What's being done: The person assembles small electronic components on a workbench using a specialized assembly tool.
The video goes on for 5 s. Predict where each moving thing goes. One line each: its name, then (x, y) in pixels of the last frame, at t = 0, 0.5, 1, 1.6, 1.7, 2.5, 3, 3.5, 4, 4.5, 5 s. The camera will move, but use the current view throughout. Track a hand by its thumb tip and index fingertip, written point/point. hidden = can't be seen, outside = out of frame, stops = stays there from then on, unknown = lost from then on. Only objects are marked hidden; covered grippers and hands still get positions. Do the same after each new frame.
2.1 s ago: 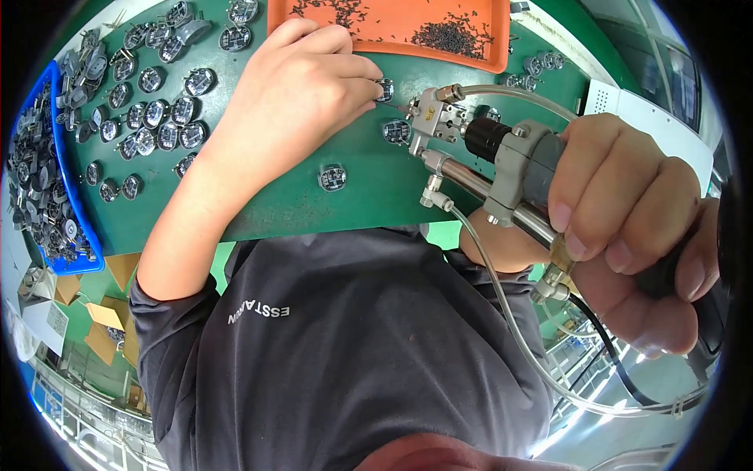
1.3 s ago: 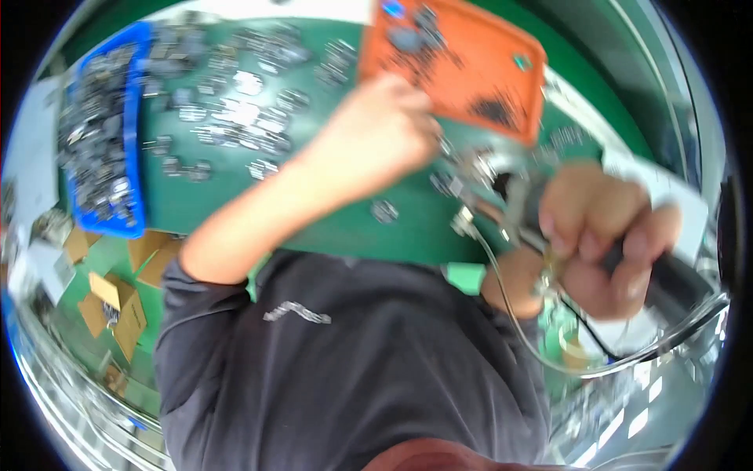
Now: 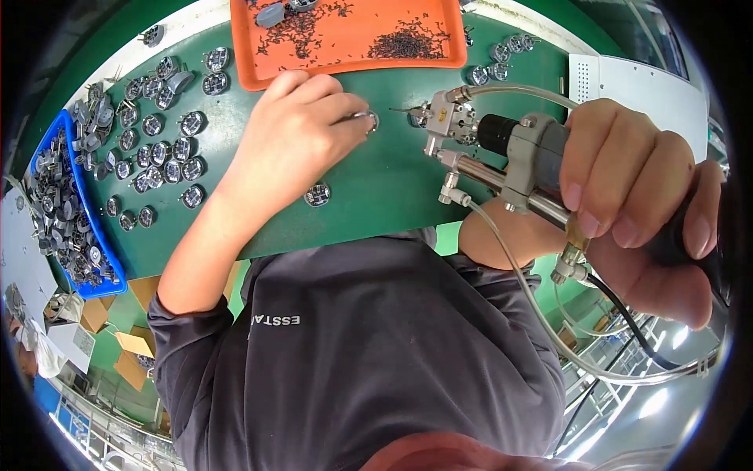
grey electric screwdriver with screw feeder: (548, 155) (520, 143) (550, 153) (554, 149) (556, 152) (539, 145) (513, 145) (513, 133) (524, 138) (473, 128) (460, 125)
small round plug component: (366, 121) (360, 116) (354, 117) (331, 114) (331, 114) hidden hidden hidden hidden hidden hidden
small round plug component: (316, 194) (316, 194) (316, 194) (316, 194) (316, 194) (316, 194) (349, 113) (363, 112) stops
left hand: (351, 141)/(359, 125) (351, 133)/(349, 117) (335, 131)/(323, 123) (326, 127)/(341, 75) (316, 132)/(336, 78) (271, 230)/(278, 212) (328, 133)/(340, 114) (339, 130)/(350, 113) stops
right hand: (674, 342)/(677, 275) (618, 363)/(657, 287) (650, 361)/(678, 284) (682, 341)/(692, 277) (681, 318)/(686, 248) (661, 322)/(666, 236) (655, 340)/(670, 241) (668, 320)/(669, 216) (691, 321)/(697, 256) (622, 401)/(639, 275) (633, 308)/(607, 161)

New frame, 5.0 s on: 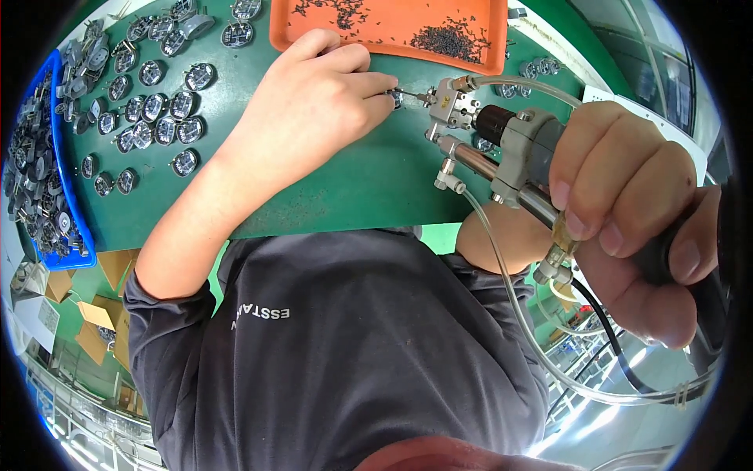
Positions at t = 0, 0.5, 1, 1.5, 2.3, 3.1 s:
grey electric screwdriver with screw feeder: (544, 153) (582, 165) (569, 143) (541, 148) (608, 240) (579, 195)
small round plug component: (392, 98) (391, 98) (394, 85) (391, 85) (170, 31) hidden
left hand: (361, 113)/(374, 96) (361, 115)/(375, 99) (370, 96)/(376, 86) (365, 97)/(373, 83) (157, 53)/(149, 42) (316, 145)/(326, 106)

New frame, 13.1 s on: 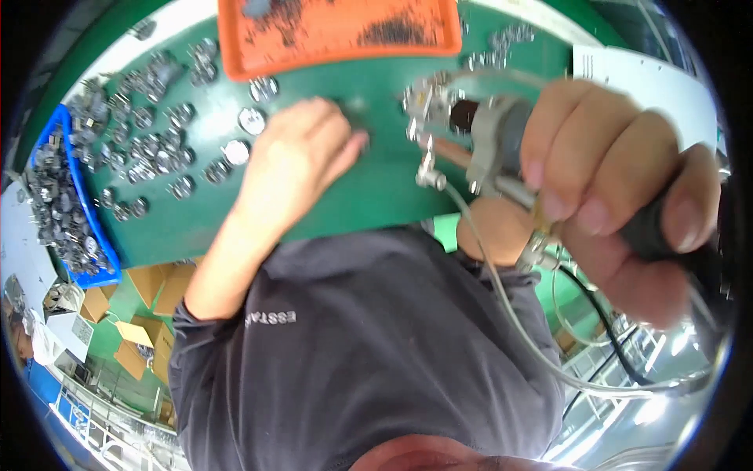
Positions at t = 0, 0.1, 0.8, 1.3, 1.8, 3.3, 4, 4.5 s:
grey electric screwdriver with screw feeder: hidden (517, 135) (627, 223) (589, 169) (494, 129) (521, 123) (537, 170) (539, 143)
small round plug component: hidden hidden outside outside (358, 104) (358, 95) (353, 87) (349, 80)
left hand: (353, 144)/(335, 140) (363, 146)/(344, 144) outside (332, 3)/outside (332, 126)/(346, 107) (346, 115)/(345, 99) (357, 119)/(360, 102) (303, 100)/(330, 75)

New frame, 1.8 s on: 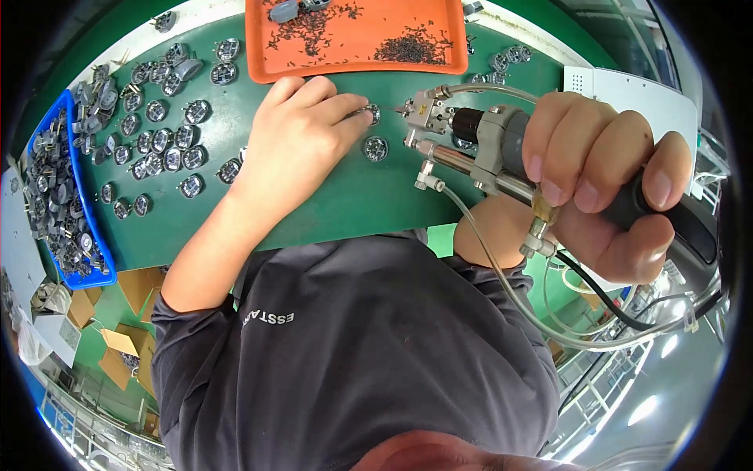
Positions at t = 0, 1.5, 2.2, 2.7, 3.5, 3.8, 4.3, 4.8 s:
grey electric screwdriver with screw feeder: (520, 144) (535, 139) (546, 177) (544, 155) (542, 155) (559, 192) (576, 189) (558, 188)
small round plug component: (369, 114) (370, 106) (368, 98) (366, 91) (373, 113) (373, 113) (372, 113) (364, 113)
left hand: (345, 134)/(358, 117) (358, 124)/(359, 109) (373, 128)/(378, 113) (320, 107)/(350, 85) (358, 132)/(361, 118) (396, 147)/(401, 128) (330, 51)/(331, 37) (350, 130)/(354, 117)
right hand: (660, 272)/(664, 200) (695, 281)/(689, 193) (676, 332)/(669, 243) (670, 332)/(686, 257) (659, 349)/(668, 257) (643, 366)/(674, 311) (646, 372)/(672, 310) (653, 398)/(673, 313)

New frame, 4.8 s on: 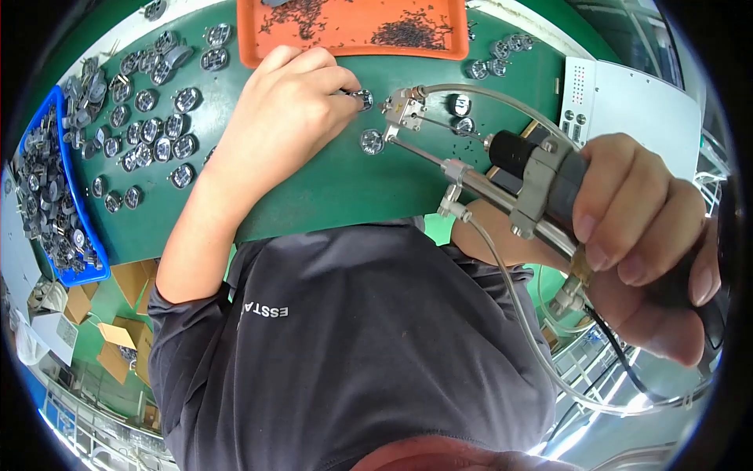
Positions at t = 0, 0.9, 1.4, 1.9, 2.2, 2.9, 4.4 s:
grey electric screwdriver with screw feeder: (565, 186) (502, 153) (496, 159) (488, 139) (577, 208) (587, 182) (570, 128)
small round plug component: (372, 141) (372, 141) (372, 141) (372, 141) (372, 141) (372, 141) (325, 183)
left hand: (347, 117)/(350, 104) (343, 112)/(342, 100) (344, 115)/(345, 102) (339, 121)/(334, 122) (79, 123)/(66, 117) (334, 188)/(319, 127) (315, 191)/(329, 150)
right hand: (649, 404)/(675, 325) (639, 372)/(652, 254) (576, 367)/(573, 295) (596, 285)/(602, 169) (650, 359)/(710, 278) unknown

